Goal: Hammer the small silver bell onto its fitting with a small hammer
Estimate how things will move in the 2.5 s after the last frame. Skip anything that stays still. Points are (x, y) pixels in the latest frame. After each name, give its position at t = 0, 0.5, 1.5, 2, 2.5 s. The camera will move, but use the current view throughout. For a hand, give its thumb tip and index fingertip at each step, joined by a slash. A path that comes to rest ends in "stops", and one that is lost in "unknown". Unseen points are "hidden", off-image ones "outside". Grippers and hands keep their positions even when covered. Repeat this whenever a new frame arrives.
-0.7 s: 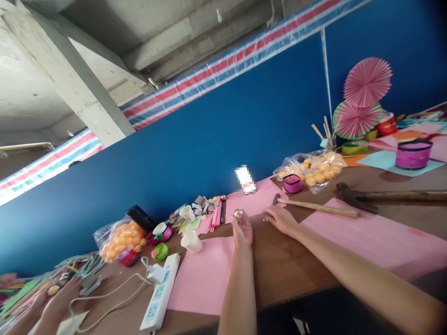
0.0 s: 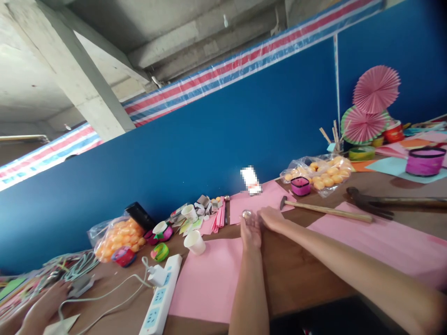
small silver bell with fitting: (247, 215) (248, 215) (258, 212) (260, 213) (262, 213)
left hand: (244, 215)/(241, 209) (242, 216)/(242, 209) (253, 212)/(257, 211) unknown
right hand: (262, 218)/(261, 220) (260, 215)/(261, 219) (270, 206)/(268, 208) (270, 210)/(268, 211) (270, 210)/(268, 209)

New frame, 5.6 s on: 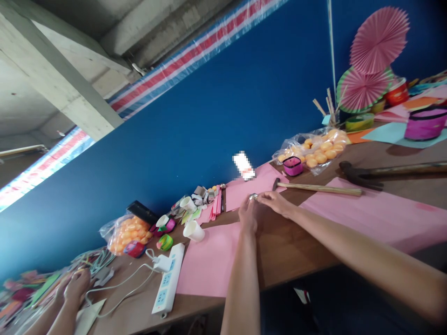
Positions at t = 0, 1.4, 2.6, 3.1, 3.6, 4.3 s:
right hand: (258, 198)/(257, 201) (258, 199)/(259, 200) (257, 198)/(257, 196) (257, 200)/(255, 196) (257, 201)/(255, 195) (292, 183)/(288, 182)

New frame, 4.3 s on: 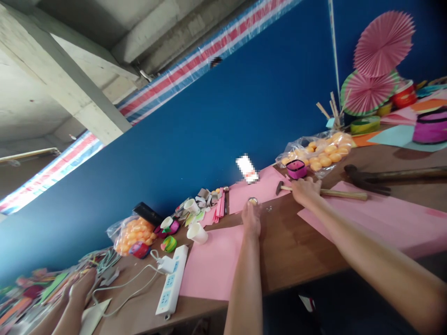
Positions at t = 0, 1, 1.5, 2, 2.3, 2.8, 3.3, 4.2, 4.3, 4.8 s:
small hammer with light wooden handle: (321, 192) (288, 193) stops
right hand: (296, 186)/(293, 185) (267, 194)/(267, 193) (268, 194)/(268, 195) (267, 194)/(266, 194) stops

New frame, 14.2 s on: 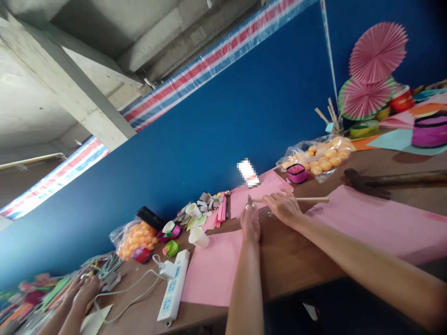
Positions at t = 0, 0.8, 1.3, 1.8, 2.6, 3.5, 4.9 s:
small hammer with light wooden handle: (288, 200) (289, 200) (289, 199) (288, 198) (290, 201) (290, 200) (317, 191)
right hand: (266, 200)/(266, 201) (267, 199)/(266, 199) (268, 198)/(267, 199) (268, 197)/(265, 196) (267, 199)/(267, 201) (267, 198)/(266, 199) (293, 188)/(289, 190)

